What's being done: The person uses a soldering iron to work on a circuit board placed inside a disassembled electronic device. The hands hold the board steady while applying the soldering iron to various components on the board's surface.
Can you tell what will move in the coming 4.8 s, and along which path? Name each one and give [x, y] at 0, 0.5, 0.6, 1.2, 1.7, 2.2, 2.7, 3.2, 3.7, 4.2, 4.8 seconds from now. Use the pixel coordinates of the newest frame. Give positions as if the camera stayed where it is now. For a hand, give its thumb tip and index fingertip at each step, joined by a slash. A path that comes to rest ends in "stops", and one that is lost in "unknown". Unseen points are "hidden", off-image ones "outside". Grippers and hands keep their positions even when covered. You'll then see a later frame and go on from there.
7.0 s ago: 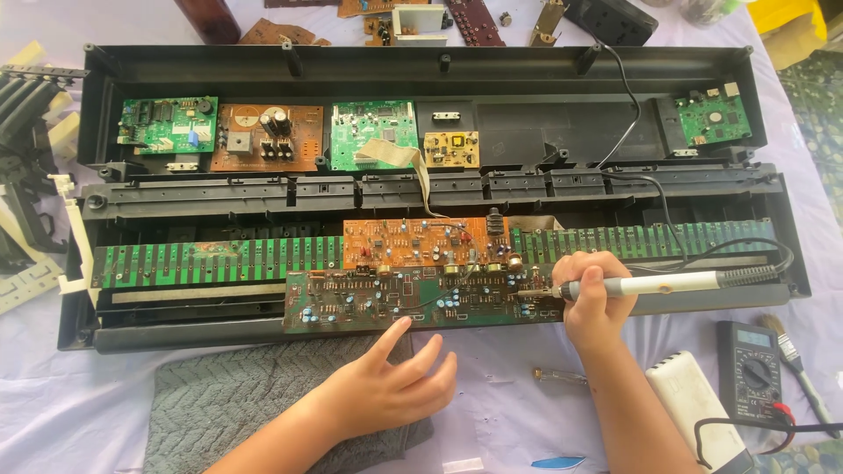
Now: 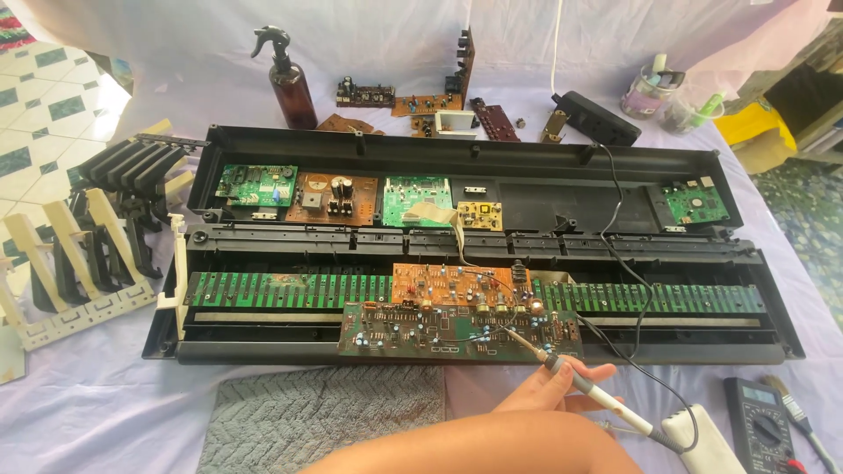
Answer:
white and grey soldering iron: [589, 388] [591, 399] [591, 400] [587, 406] [616, 413] [640, 404] [621, 313] [630, 313] [606, 337] [586, 347] [592, 349]
left hand: [563, 368]/[581, 376] [558, 371]/[573, 379] [561, 371]/[578, 379] [554, 390]/[577, 370] [561, 401]/[581, 370] [577, 433]/[586, 378] outside [527, 446]/[528, 443] [549, 362]/[543, 332] [530, 338]/[528, 326] [536, 339]/[548, 328]

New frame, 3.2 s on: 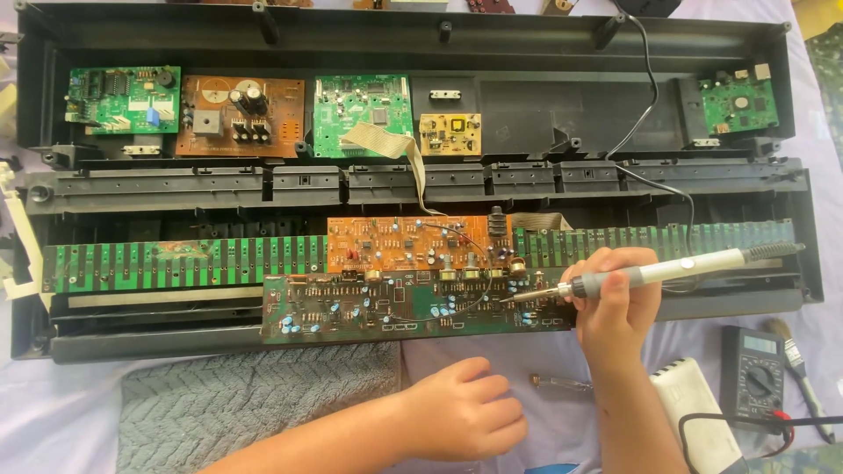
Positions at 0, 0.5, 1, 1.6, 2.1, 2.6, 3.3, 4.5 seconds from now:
white and grey soldering iron: [652, 274] [619, 322] [590, 333] [597, 336] [588, 337] [573, 344] [571, 341] [635, 328]
left hand: [500, 422]/[501, 423] [537, 352]/[532, 308] [513, 326]/[513, 305] [522, 329]/[540, 309] [509, 316]/[535, 295] [500, 309]/[518, 296] [508, 315]/[535, 278] [543, 350]/[546, 294]
right hand: [612, 274]/[610, 268] [594, 343]/[598, 313] [546, 344]/[561, 316] [550, 345]/[567, 323] [544, 340]/[557, 331] [530, 340]/[537, 342] [529, 336]/[547, 335] [615, 331]/[602, 309]

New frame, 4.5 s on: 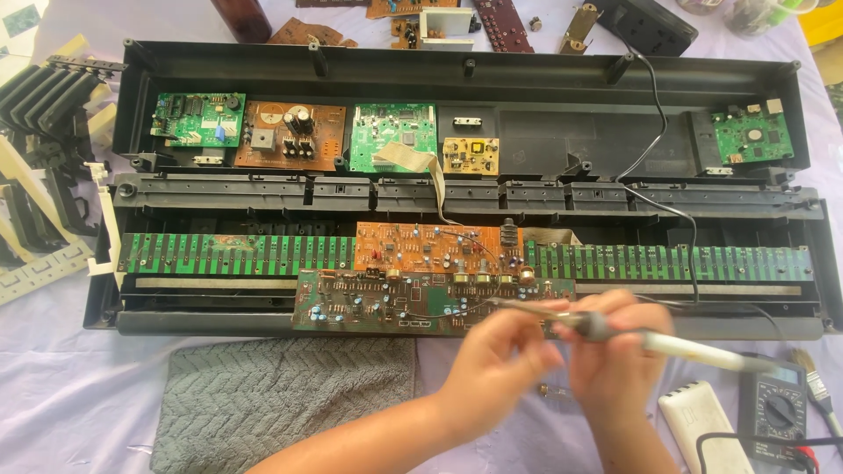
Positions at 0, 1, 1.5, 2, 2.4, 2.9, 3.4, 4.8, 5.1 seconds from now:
white and grey soldering iron: [645, 341] [643, 333] [660, 329] [658, 339] [654, 367] [643, 363] [635, 370] [639, 354] [637, 353]
left hand: [557, 358]/[562, 306] [449, 351]/[480, 322] [447, 353]/[481, 323] [440, 353]/[483, 324] [449, 341]/[472, 322] [457, 334]/[466, 319] [458, 333]/[465, 320] [452, 340]/[467, 321] [452, 340]/[467, 321]
right hand: [625, 342]/[615, 323] [575, 322]/[600, 310] [591, 307]/[604, 305] [587, 310]/[600, 310] [595, 325]/[610, 330] [578, 316]/[593, 320] [568, 317]/[584, 324] [565, 319]/[575, 317] [563, 320]/[576, 316]

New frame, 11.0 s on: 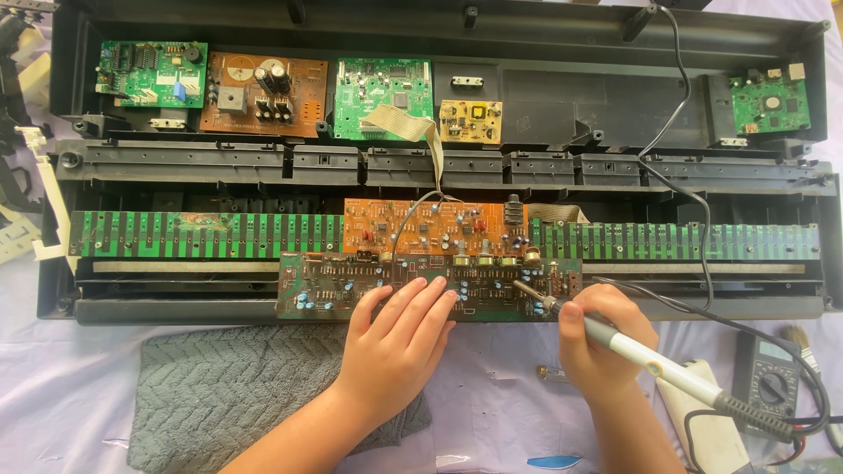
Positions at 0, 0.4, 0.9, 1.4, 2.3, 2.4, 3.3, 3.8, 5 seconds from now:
white and grey soldering iron: [632, 349] [627, 340] [629, 338] [634, 336] [628, 338] [629, 338] [627, 329] [625, 329] [612, 337]
right hand: [565, 306]/[584, 304] [555, 305]/[572, 299] [557, 303]/[573, 297] [564, 303]/[579, 296] [557, 306]/[572, 300] [559, 305]/[575, 301] [554, 304]/[569, 295] [550, 303]/[564, 293] [531, 311]/[550, 302]

